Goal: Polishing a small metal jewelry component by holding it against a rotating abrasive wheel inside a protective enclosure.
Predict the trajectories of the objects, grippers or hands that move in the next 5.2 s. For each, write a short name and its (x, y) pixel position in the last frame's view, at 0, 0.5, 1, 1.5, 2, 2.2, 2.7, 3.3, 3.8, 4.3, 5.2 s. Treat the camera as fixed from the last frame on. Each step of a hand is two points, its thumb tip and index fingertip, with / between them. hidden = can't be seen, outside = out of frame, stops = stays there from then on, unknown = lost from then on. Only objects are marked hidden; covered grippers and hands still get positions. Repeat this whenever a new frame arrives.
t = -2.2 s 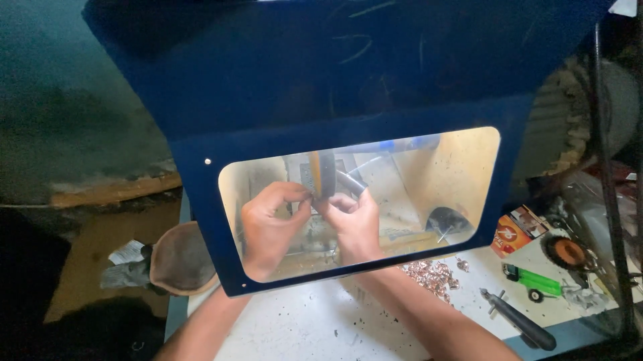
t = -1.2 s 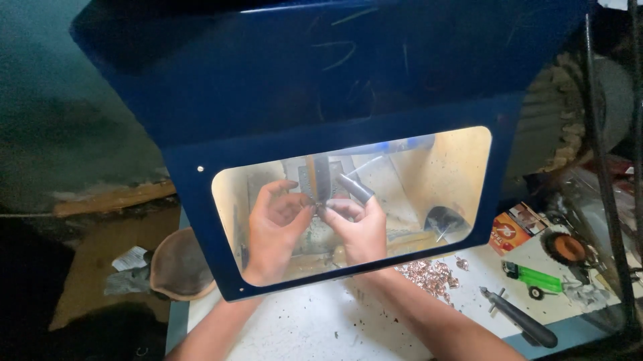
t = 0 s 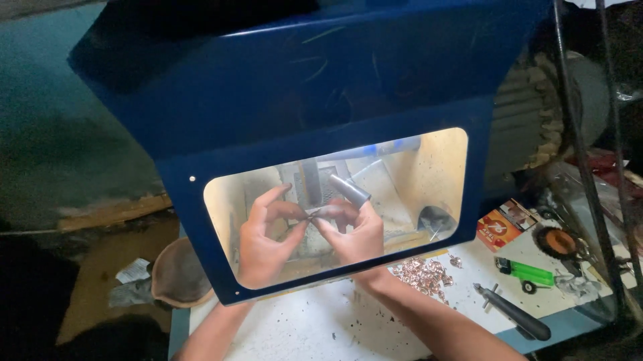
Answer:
left hand: (305, 223)/(286, 182) (310, 209)/(288, 185) (306, 201)/(285, 184) (306, 217)/(284, 181) (306, 205)/(288, 185) (306, 203)/(288, 184) (310, 204)/(293, 188) (308, 215)/(291, 194) (303, 216)/(278, 191) (305, 214)/(297, 197) (299, 222)/(296, 210)
right hand: (306, 215)/(326, 190) (314, 215)/(330, 186) (306, 201)/(329, 185) (315, 216)/(327, 182) (316, 203)/(330, 183) (311, 199)/(329, 181) (318, 206)/(332, 183) (306, 218)/(301, 210) (308, 227)/(306, 241) (315, 213)/(307, 216) (303, 220)/(299, 234)

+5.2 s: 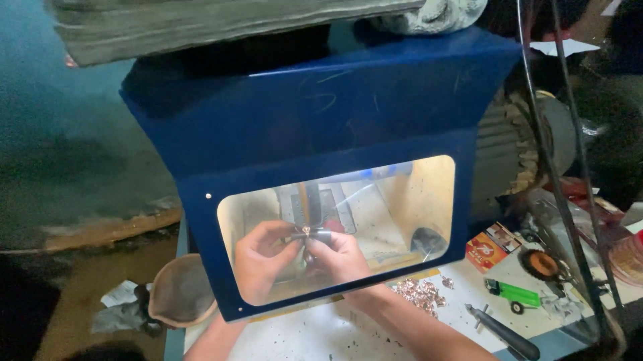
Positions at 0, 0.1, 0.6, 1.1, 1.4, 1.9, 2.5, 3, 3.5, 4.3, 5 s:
left hand: (301, 240)/(297, 229) (301, 242)/(299, 231) (300, 232)/(297, 221) (299, 228)/(297, 217) (300, 233)/(302, 224) (303, 227)/(298, 223) (299, 235)/(303, 228) (295, 236)/(300, 233) (308, 245)/(308, 237) (300, 228)/(301, 220) (303, 225)/(302, 218)
right hand: (305, 238)/(300, 252) (305, 240)/(300, 255) (304, 228)/(303, 244) (303, 224)/(299, 237) (306, 234)/(305, 246) (310, 229)/(305, 239) (304, 238)/(306, 252) (313, 246)/(309, 227) (310, 235)/(319, 216) (308, 229)/(317, 211) (309, 228)/(315, 210)

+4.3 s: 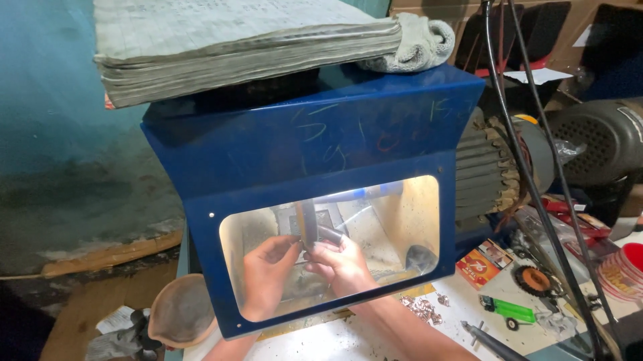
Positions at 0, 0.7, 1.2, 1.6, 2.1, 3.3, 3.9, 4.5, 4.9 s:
small metal jewelry piece: (304, 247) (307, 244) (303, 253) (306, 247) (302, 248) (305, 242) (309, 246) (321, 256) (319, 260)
left hand: (299, 245)/(300, 238) (302, 242)/(301, 235) (298, 255)/(298, 247) (301, 253)/(300, 249) (298, 252)/(294, 244) (300, 251)/(298, 246) (303, 250)/(302, 243) (316, 264)/(318, 257) (356, 301)/(358, 295)
right hand: (307, 246)/(315, 229) (308, 245)/(314, 228) (305, 255)/(321, 229) (310, 248)/(324, 222) (307, 243)/(322, 223) (311, 245)/(323, 226) (315, 244)/(321, 227) (324, 256)/(321, 242) (360, 296)/(354, 269)

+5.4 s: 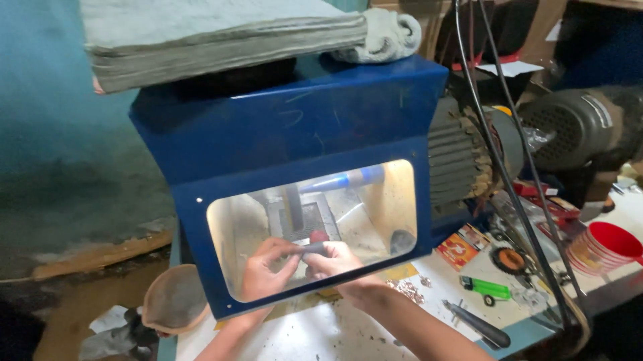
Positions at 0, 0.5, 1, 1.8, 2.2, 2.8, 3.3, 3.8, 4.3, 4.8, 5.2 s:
small metal jewelry piece: (300, 253) (293, 238) (290, 231) (290, 253) (287, 253) (290, 242) (288, 236) (286, 242) hidden hidden hidden
left hand: (299, 255)/(304, 251) (288, 239)/(290, 231) (285, 232)/(286, 225) (288, 257)/(291, 250) (288, 257)/(288, 251) (288, 246)/(289, 241) (286, 239)/(288, 230) (270, 237)/(279, 233) (259, 235)/(278, 242) (266, 238)/(283, 247) (269, 240)/(285, 245)
right hand: (305, 260)/(303, 266) (293, 230)/(296, 244) (292, 224)/(304, 241) (294, 255)/(291, 262) (294, 260)/(295, 250) (293, 247)/(295, 257) (293, 234)/(294, 244) (288, 245)/(291, 252) (364, 297)/(371, 304) (429, 315)/(424, 298) (441, 316)/(445, 313)

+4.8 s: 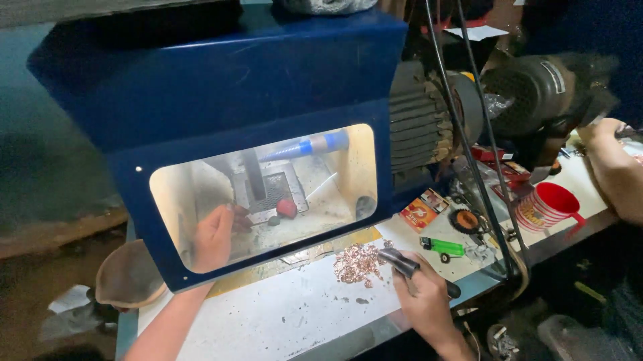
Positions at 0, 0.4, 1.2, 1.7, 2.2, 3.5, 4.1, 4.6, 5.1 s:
red polishing compound block: (286, 209) (286, 209) (286, 209) (286, 209) (286, 209) (298, 267) stops
small green polishing compound piece: (274, 221) (274, 221) (274, 221) (274, 226) (273, 232) (274, 280) stops
square metal drain grate: (270, 191) (270, 191) (270, 191) (270, 191) (270, 191) (265, 192) (279, 180) (283, 176) (274, 174)
left hand: (230, 207)/(249, 215) (233, 209)/(250, 214) (239, 213)/(247, 208) (280, 229)/(277, 223) (275, 236)/(276, 231) (247, 226)/(249, 215) (254, 224)/(253, 202) (246, 198)/(247, 195) (256, 191)/(243, 180)
right hand: (390, 273)/(386, 258) (401, 273)/(405, 271) (408, 268)/(407, 268) (405, 277)/(403, 262) (403, 271)/(401, 258) (289, 276)/(297, 277) (364, 303)/(369, 279) (376, 304)/(374, 280) (374, 297)/(373, 279)

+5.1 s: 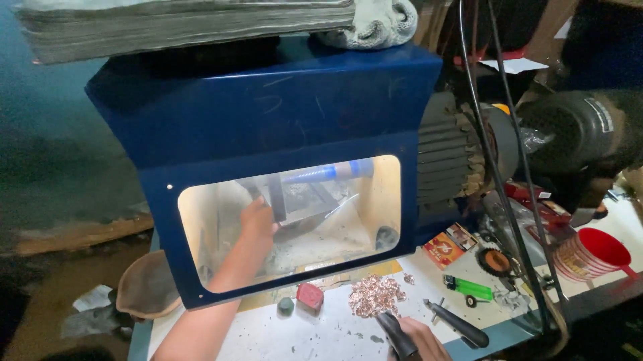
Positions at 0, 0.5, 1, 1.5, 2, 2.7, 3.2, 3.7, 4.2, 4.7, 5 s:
square metal drain grate: (295, 197) (293, 203) (291, 211) (296, 210) (282, 198) (286, 206) (289, 215) stops
left hand: (277, 213)/(265, 201) (260, 182)/(260, 180) (268, 217)/(266, 207) (269, 214)/(264, 208) (264, 202)/(254, 190) (262, 226)/(271, 217) (278, 239)/(282, 231) (273, 254)/(274, 240) (271, 257)/(272, 242) (267, 257)/(273, 246) (266, 258)/(272, 247)
right hand: (390, 339)/(390, 319) (386, 340)/(389, 329) (396, 359)/(393, 352) (395, 355)/(392, 346) (388, 352)/(389, 342) (394, 347)/(393, 340) (393, 349)/(395, 340) (395, 356)/(396, 343) (421, 332)/(426, 306) (409, 312)/(410, 291) (408, 307)/(404, 282)

